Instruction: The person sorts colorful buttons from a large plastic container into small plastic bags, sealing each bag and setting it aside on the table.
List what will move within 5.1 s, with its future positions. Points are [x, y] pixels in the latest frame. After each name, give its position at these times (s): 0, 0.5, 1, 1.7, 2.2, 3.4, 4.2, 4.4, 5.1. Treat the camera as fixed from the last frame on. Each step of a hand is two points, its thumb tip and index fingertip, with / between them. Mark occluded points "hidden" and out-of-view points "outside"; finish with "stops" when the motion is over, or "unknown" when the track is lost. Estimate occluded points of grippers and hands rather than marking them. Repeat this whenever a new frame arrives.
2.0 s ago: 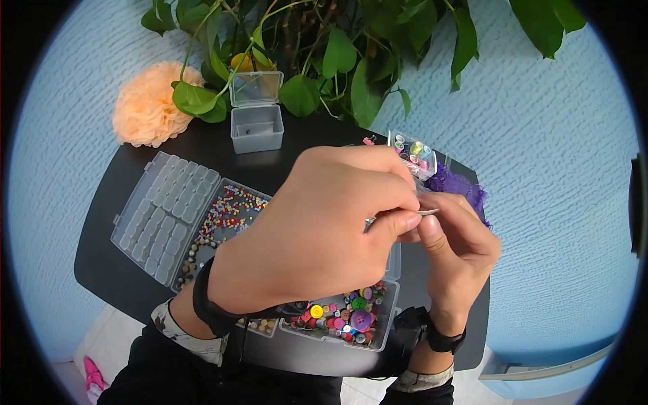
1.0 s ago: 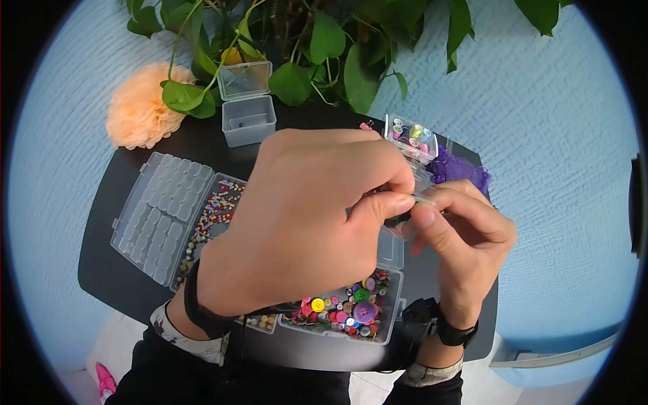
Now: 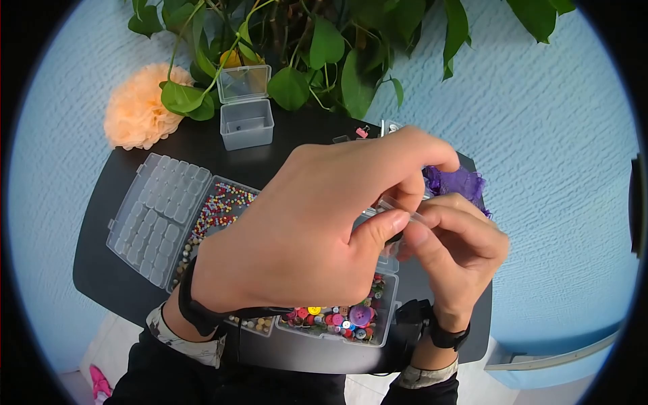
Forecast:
small clear zip bag with dark buttons: [397, 231] [408, 232] [416, 225] [422, 214] [413, 210] [410, 247] [442, 301] [442, 301] hidden
left hand: [391, 218]/[439, 167] [403, 220]/[413, 185] [406, 237]/[402, 215] [398, 223]/[402, 207] [393, 203]/[396, 195] [396, 249]/[420, 248] [351, 265]/[362, 243] [349, 263]/[358, 243] [361, 342]/[363, 339]
right hand: [404, 229]/[413, 215] [413, 224]/[421, 221] [420, 232]/[428, 223] [421, 221]/[427, 212] [414, 226]/[429, 208] [426, 250]/[439, 246] [478, 304]/[469, 299] [458, 312]/[453, 309] [427, 242]/[426, 243]

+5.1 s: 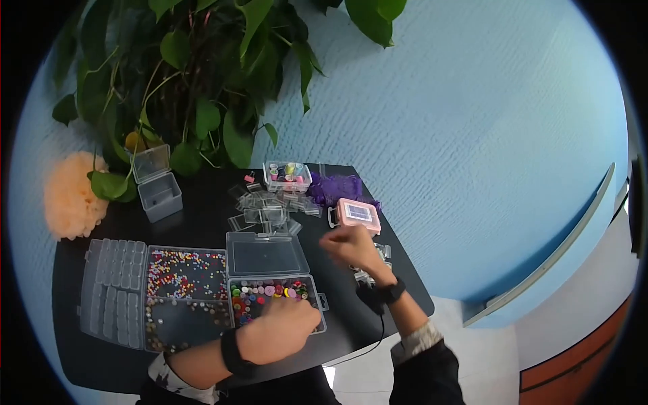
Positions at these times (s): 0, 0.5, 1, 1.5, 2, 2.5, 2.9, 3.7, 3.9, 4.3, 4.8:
small clear zip bag: hidden hidden hidden [296, 220] [295, 200] [290, 226] [279, 190] [279, 196] [279, 198] [277, 212] [282, 203]
left hand: [303, 330]/[305, 328] [300, 333]/[299, 328] [255, 285]/[255, 268] [251, 279]/[251, 260] [250, 258]/[248, 246] [276, 228]/[277, 218] [258, 198]/[256, 182] [269, 219]/[261, 220] [257, 210]/[259, 196] [271, 215]/[269, 203] [253, 225]/[252, 218]
right hand: [322, 242]/[324, 244] [268, 217]/[287, 214] [289, 222]/[296, 214] [289, 224]/[293, 220] [310, 205]/[306, 194] [303, 221]/[298, 206] [303, 197]/[310, 200] [286, 212]/[290, 207] [282, 223]/[287, 177] [278, 228]/[278, 193] [268, 225]/[280, 182]

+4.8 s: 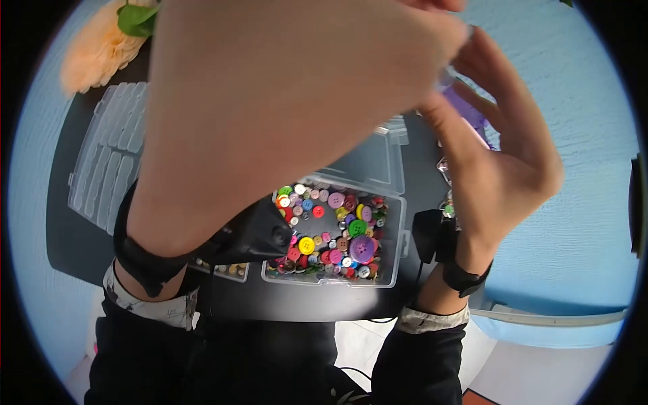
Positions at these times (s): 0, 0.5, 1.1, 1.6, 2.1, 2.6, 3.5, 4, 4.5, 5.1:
small clear zip bag: [449, 73] [485, 73] [477, 71] [470, 69] [445, 83] [435, 76] [433, 98] [410, 101] [422, 89] [467, 88]
left hand: [371, 85]/[372, 71] [312, 58]/[311, 48] [264, 149]/[264, 137] [371, 48]/[371, 40] [423, 78]/[403, 62] [397, 80]/[393, 65] [400, 95]/[398, 83] [386, 92]/[399, 78] [390, 101]/[406, 81] [419, 106]/[413, 59]
right hand: [397, 99]/[456, 36] [446, 100]/[494, 44] [417, 99]/[451, 33] [436, 97]/[470, 33] [424, 111]/[441, 36] [404, 105]/[442, 35] [385, 132]/[424, 47] [392, 131]/[403, 61] [406, 122]/[426, 57] [451, 113]/[484, 63]

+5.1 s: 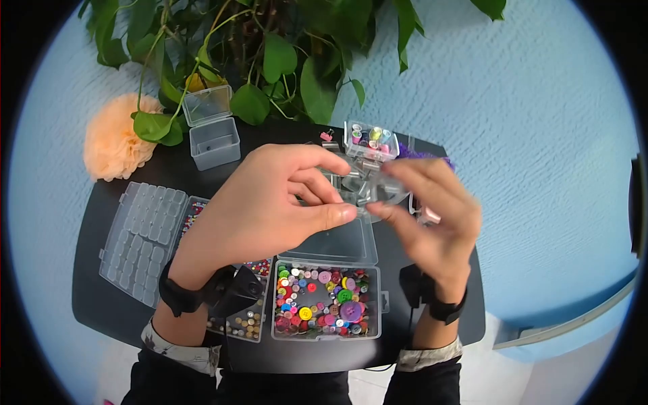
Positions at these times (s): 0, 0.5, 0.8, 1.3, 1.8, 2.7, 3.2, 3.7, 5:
small clear zip bag: [383, 189] [362, 236] [381, 225] [382, 228] [378, 226] [365, 233] [361, 229] [386, 219] [409, 205]
green button: hidden hidden hidden hidden hidden hidden [370, 237] [393, 225] [415, 213]
small white button: hidden hidden hidden hidden hidden [340, 214] [361, 239] hidden hidden
left hand: [346, 216]/[346, 177] [321, 287]/[330, 275] [289, 292]/[309, 278] [300, 300]/[319, 279] [313, 304]/[315, 299] [346, 233]/[347, 214] [336, 217]/[341, 204] [331, 258]/[335, 248] [343, 212]/[344, 210]
right hand: [377, 208]/[391, 168] [367, 244]/[366, 215] [377, 242]/[383, 210] [378, 242]/[387, 211] [373, 243]/[382, 210] [353, 266]/[354, 215] [348, 253]/[358, 220] [373, 246]/[384, 209] [396, 222]/[406, 192]

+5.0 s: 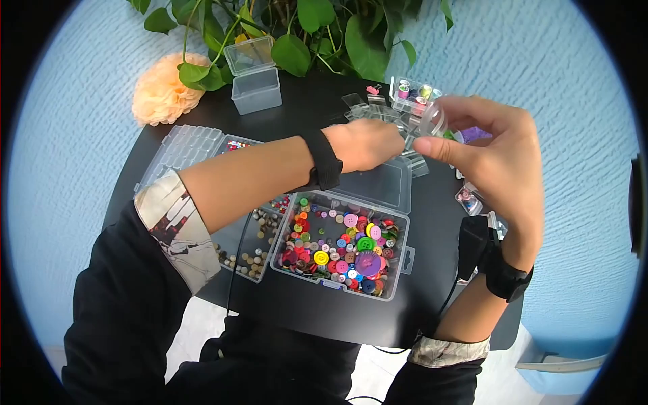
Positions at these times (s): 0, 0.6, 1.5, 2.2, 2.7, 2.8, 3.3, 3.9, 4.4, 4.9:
small clear zip bag: [439, 124] [437, 124] [426, 123] [437, 124] [430, 121] [428, 120] [414, 116] [364, 127] [356, 123] [353, 119]
green button: [449, 135] [447, 135] [438, 133] [450, 135] [443, 132] [441, 130] [430, 127] [371, 129] [366, 129] [364, 126]
small white button: hidden hidden hidden hidden hidden hidden hidden [360, 134] [352, 129] [350, 121]
red button: hidden hidden hidden hidden hidden hidden hidden hidden [313, 122] [346, 95]
purple button: hidden hidden hidden hidden hidden hidden hidden [331, 99] [324, 84] [327, 65]
left hand: [379, 157]/[381, 155] [350, 228]/[358, 226] [333, 251]/[333, 248] [328, 236]/[342, 228] [330, 263]/[350, 257] [325, 262]/[343, 257] [327, 246]/[335, 237] [344, 119]/[351, 107] [339, 108]/[337, 98] [354, 74]/[348, 65]
right hand: [423, 142]/[437, 110] [423, 147]/[441, 108] [409, 146]/[426, 107] [443, 141]/[450, 116] [421, 145]/[443, 119] [421, 144]/[440, 118] [409, 143]/[429, 113] [345, 153]/[356, 112] [334, 147]/[349, 109] [329, 144]/[345, 104]

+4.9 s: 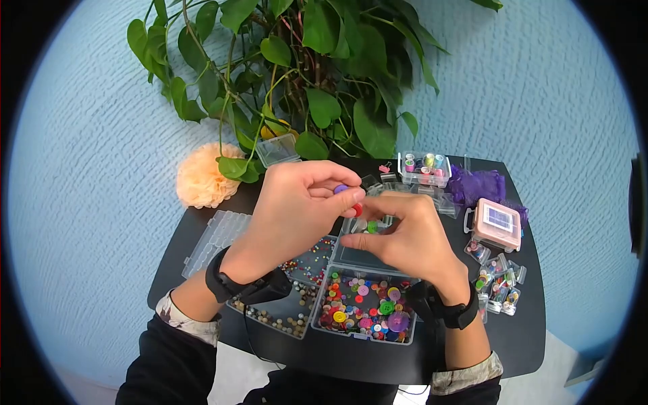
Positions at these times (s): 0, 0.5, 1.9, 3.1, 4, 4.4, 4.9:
green button: [372, 227] [375, 221] [375, 218] [373, 213] hidden hidden hidden
red button: [356, 210] [365, 220] [364, 215] [362, 218] [358, 227] stops
left hand: [359, 195]/[356, 185] [350, 194]/[349, 182] [364, 185]/[364, 174] [344, 212]/[343, 194] [335, 227]/[345, 213] stops
right hand: [349, 243]/[357, 212] [348, 233]/[362, 208] [345, 221]/[360, 202] [342, 230]/[355, 192] [340, 233]/[345, 197] stops

